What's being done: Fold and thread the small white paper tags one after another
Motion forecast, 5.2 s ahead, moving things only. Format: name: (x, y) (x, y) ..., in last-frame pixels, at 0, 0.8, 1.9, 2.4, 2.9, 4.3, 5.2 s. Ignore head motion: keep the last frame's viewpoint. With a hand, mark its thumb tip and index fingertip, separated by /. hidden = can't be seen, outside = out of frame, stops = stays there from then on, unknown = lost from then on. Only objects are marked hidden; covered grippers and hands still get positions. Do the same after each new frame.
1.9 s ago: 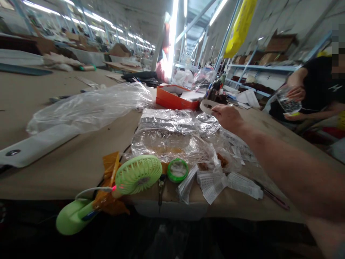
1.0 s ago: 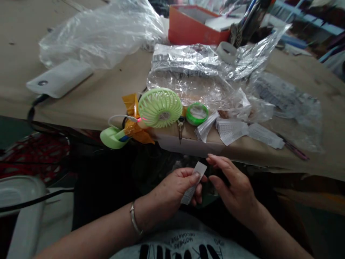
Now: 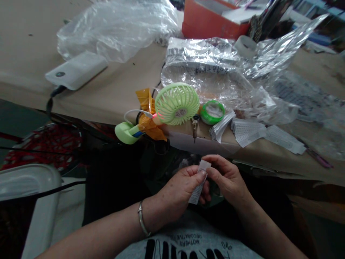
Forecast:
small stack of white paper tags: (199, 182) (195, 182) (194, 189) (189, 174) (192, 159) (193, 157) hidden
left hand: (208, 170)/(210, 182) (207, 174)/(209, 180) (207, 178)/(205, 192) (198, 164)/(199, 178) (194, 158)/(199, 161) (191, 150)/(195, 157) (216, 156)/(219, 164)
right hand: (207, 169)/(203, 162) (202, 171)/(197, 159) (200, 179)/(194, 176) (198, 163)/(197, 162) (196, 155)/(197, 159) (196, 154)/(195, 154) (226, 154)/(221, 152)

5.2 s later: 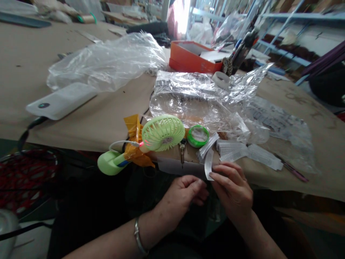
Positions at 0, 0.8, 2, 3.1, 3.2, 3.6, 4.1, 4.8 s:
small stack of white paper tags: (209, 165) (190, 199) (207, 203) (200, 205) (202, 205) (193, 204) (194, 205) (196, 213)
left hand: (205, 181)/(208, 189) (200, 183)/(200, 188) (218, 192)/(222, 194) (207, 189)/(211, 197) (208, 188)/(212, 197) (203, 190)/(206, 193) (203, 189)/(207, 196) (208, 200)/(208, 218)
right hand: (214, 177)/(209, 176) (203, 148)/(201, 134) (209, 211)/(203, 213) (264, 181)/(260, 176) (241, 190)/(238, 188) (199, 206)/(192, 209) (206, 210)/(207, 198) (204, 199)/(199, 182)

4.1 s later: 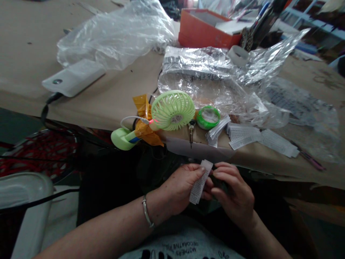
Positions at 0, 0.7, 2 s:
small stack of white paper tags: (201, 182) (202, 189) (189, 166)
left hand: (210, 168)/(214, 175) (215, 178)/(214, 193) (190, 160)/(194, 163)
right hand: (212, 187)/(214, 176) (210, 178)/(206, 163) (194, 156)/(193, 159)

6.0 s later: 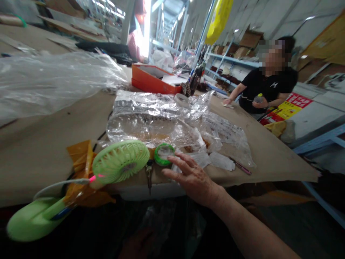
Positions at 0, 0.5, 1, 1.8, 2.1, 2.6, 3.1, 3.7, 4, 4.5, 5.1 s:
small stack of white paper tags: hidden hidden hidden (182, 213) (179, 221) (185, 217) (185, 225) (182, 225) (181, 225) (184, 228) (175, 231)
left hand: (157, 227)/(158, 227) (156, 237)/(161, 240) (165, 230)/(171, 234) (190, 199)/(192, 204) (187, 206)/(189, 209) (191, 204)/(195, 205) (196, 210)/(199, 211) (191, 206)/(190, 212) (188, 208)/(189, 214) (192, 209)/(194, 214) (185, 213)/(188, 214)
right hand: (180, 175)/(165, 172) (185, 191)/(181, 179) (186, 184)/(184, 185) (194, 223)/(188, 212) (199, 180)/(196, 173) (199, 219)/(193, 219) (191, 233)/(185, 238) (215, 178)/(221, 162) (223, 179)/(221, 173) (192, 223)/(187, 230) (184, 235)/(176, 238)

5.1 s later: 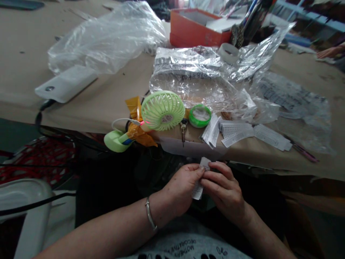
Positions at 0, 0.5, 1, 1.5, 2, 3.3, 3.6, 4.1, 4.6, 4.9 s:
small stack of white paper tags: (201, 179) (203, 187) (198, 189) (193, 188) (186, 181) (182, 161) (183, 160) (181, 165) hidden hidden
left hand: (212, 169)/(214, 171) (214, 176)/(216, 191) (210, 178)/(210, 189) (205, 176)/(207, 185) (193, 171)/(194, 187) (179, 151)/(183, 155) (179, 150)/(184, 155) (178, 157)/(183, 163) (180, 167)/(185, 166) (185, 172)/(190, 173)
right hand: (208, 186)/(201, 184) (212, 177)/(199, 167) (207, 179)/(203, 161) (200, 177)/(195, 165) (192, 166)/(193, 169) (186, 152)/(186, 154) (187, 150)/(186, 152) (186, 161)/(185, 156) (204, 119)/(203, 115) (214, 151)/(214, 141)

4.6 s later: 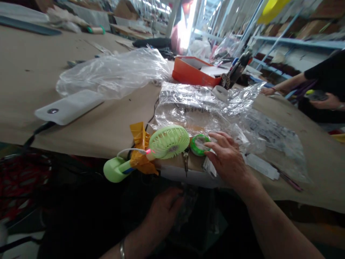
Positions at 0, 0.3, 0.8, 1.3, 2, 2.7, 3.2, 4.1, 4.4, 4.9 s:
small stack of white paper tags: hidden hidden (219, 168) (209, 205) (211, 208) (211, 214) (207, 223) (205, 220) stops
left hand: (180, 198)/(186, 197) (186, 204)/(191, 205) (207, 207)/(211, 212) (218, 192)/(218, 196) (218, 193)/(220, 194) (223, 202)/(220, 200) (218, 203)/(214, 204) (219, 206)/(220, 203) (216, 200)/(217, 202) (213, 201)/(218, 206)
right hand: (207, 150)/(205, 146) (216, 181)/(216, 171) (226, 181)/(223, 179) (227, 205)/(223, 194) (221, 217)/(212, 214) (216, 230)/(210, 223) (255, 182)/(257, 171) (211, 217)/(205, 218) (213, 217)/(206, 219) (221, 204)/(218, 199)

